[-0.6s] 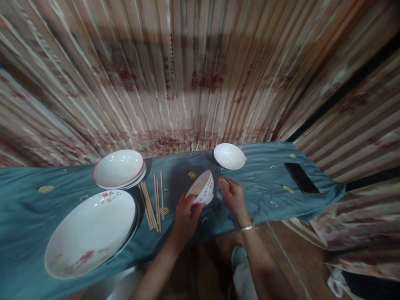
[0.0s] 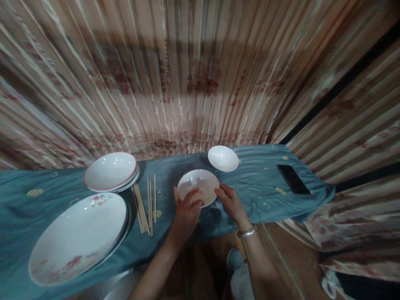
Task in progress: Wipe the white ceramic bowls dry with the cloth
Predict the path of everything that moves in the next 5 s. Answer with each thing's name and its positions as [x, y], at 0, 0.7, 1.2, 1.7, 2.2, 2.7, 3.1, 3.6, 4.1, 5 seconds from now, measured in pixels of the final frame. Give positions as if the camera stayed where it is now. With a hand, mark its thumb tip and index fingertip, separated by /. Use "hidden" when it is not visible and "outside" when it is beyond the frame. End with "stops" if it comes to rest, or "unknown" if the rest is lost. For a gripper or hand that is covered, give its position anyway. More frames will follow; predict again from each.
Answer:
white bowl with red flower pattern: [198, 187] [229, 161] [225, 160] [224, 159] [218, 161] [223, 162] stops
small white bowl: [223, 158] [223, 158] [225, 167] [224, 168] [218, 171] [222, 172] [220, 175] stops
light blue cloth: [216, 212] [237, 186] [231, 182] [228, 182] [225, 183] [230, 184] [229, 192] [185, 213] [143, 186] [144, 187]
left hand: [198, 205]/[206, 205] [218, 169]/[213, 158] [217, 165]/[212, 156] [216, 166]/[211, 155] [212, 168]/[205, 157] unknown
right hand: [214, 189]/[208, 186] [241, 171]/[238, 166] [236, 168]/[237, 163] [233, 169]/[236, 164] [229, 170]/[229, 166] [233, 170]/[232, 167] [230, 177]/[228, 176] [181, 194]/[176, 194] [132, 171]/[137, 168] [140, 170]/[139, 165]

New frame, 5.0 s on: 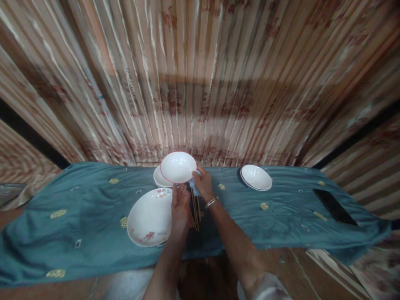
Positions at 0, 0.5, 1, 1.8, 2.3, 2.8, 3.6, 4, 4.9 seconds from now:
white bowl with red rim: [179, 167] [211, 180] [224, 193] [233, 206] stops
light blue cloth: [194, 186] [227, 204] [242, 220] [234, 204] [242, 194] [255, 191] [226, 204] [226, 204] [229, 204]
left hand: [186, 190]/[177, 181] [205, 195]/[201, 189] [218, 203]/[217, 199] [229, 208]/[225, 205] stops
right hand: [194, 172]/[191, 168] [227, 188]/[223, 183] [238, 201]/[234, 197] [242, 203]/[238, 197] [248, 198]/[243, 202] [266, 191]/[258, 188] [231, 204]/[227, 198] [231, 201]/[227, 201] [235, 208]/[231, 204]

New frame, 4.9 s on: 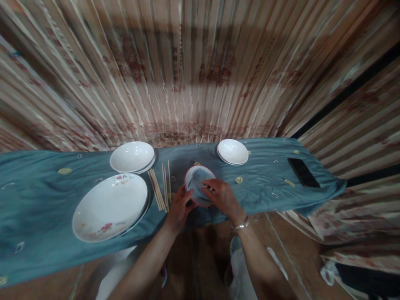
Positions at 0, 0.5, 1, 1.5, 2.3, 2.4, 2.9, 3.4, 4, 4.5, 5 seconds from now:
light blue cloth: [199, 184] [194, 186] [204, 168] [211, 174] [194, 180] [194, 174] [206, 167] [201, 170] [194, 185] [201, 195] [202, 186]
left hand: [194, 190]/[192, 185] [193, 189]/[192, 185] [193, 188]/[191, 182] [194, 186]/[193, 181] [193, 185]/[188, 176] [195, 186]/[188, 176] [199, 188]/[190, 177] stops
right hand: [204, 188]/[201, 184] [195, 192]/[189, 192] [202, 178]/[193, 170] [209, 183]/[204, 181] [195, 186]/[187, 177] [195, 184]/[188, 173] [207, 176]/[204, 163] [200, 180]/[196, 167] [198, 189]/[192, 189] [201, 197]/[199, 201] [203, 188]/[200, 189]

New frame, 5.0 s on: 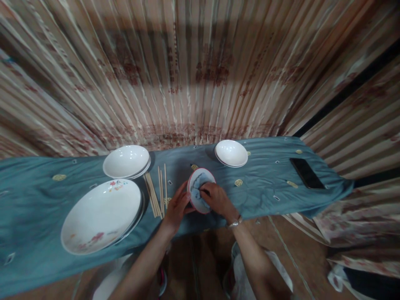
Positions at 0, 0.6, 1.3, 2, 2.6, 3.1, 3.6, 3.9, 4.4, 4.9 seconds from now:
light blue cloth: [199, 190] [193, 193] [198, 172] [208, 180] [203, 198] [196, 203] [200, 180] [202, 181] [199, 196] [198, 189]
right hand: [200, 192]/[198, 193] [192, 197]/[186, 192] [201, 179]/[196, 167] [213, 186]/[210, 177] [207, 203]/[203, 204] [194, 202]/[189, 199] [199, 193]/[193, 181] [207, 194]/[199, 188] [205, 203]/[195, 203] [201, 199]/[190, 195]

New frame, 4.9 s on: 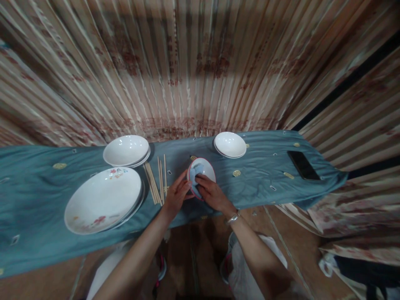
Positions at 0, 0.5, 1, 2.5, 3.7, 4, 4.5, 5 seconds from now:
light blue cloth: [196, 178] [200, 174] [199, 183] [203, 166] [204, 188] [199, 196] [193, 189] [195, 179]
left hand: [193, 181]/[189, 171] [194, 181]/[188, 171] [194, 181]/[189, 170] [194, 182]/[189, 171] [195, 182]/[190, 171] [194, 181]/[191, 170] [189, 177]/[192, 171] [199, 189]/[194, 172]
right hand: [199, 187]/[189, 183] [203, 185]/[193, 176] [204, 190]/[196, 189] [210, 167]/[205, 163] [211, 194]/[205, 195] [204, 198]/[195, 198] [194, 189]/[196, 194] [195, 177]/[195, 183]

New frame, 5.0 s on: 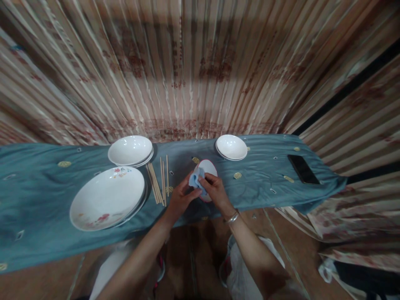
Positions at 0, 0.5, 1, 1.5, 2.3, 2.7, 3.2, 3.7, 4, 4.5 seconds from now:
light blue cloth: [198, 180] [200, 169] [202, 182] [202, 174] [203, 183] [202, 186] [201, 172] [205, 179] [205, 186] [202, 181]
right hand: [197, 178]/[198, 184] [204, 165]/[205, 173] [198, 176]/[202, 181] [199, 176]/[199, 176] [208, 189]/[201, 186] [203, 192]/[191, 187] [202, 182]/[194, 171] [209, 187]/[202, 183] [209, 193]/[201, 196] [205, 189]/[195, 175]

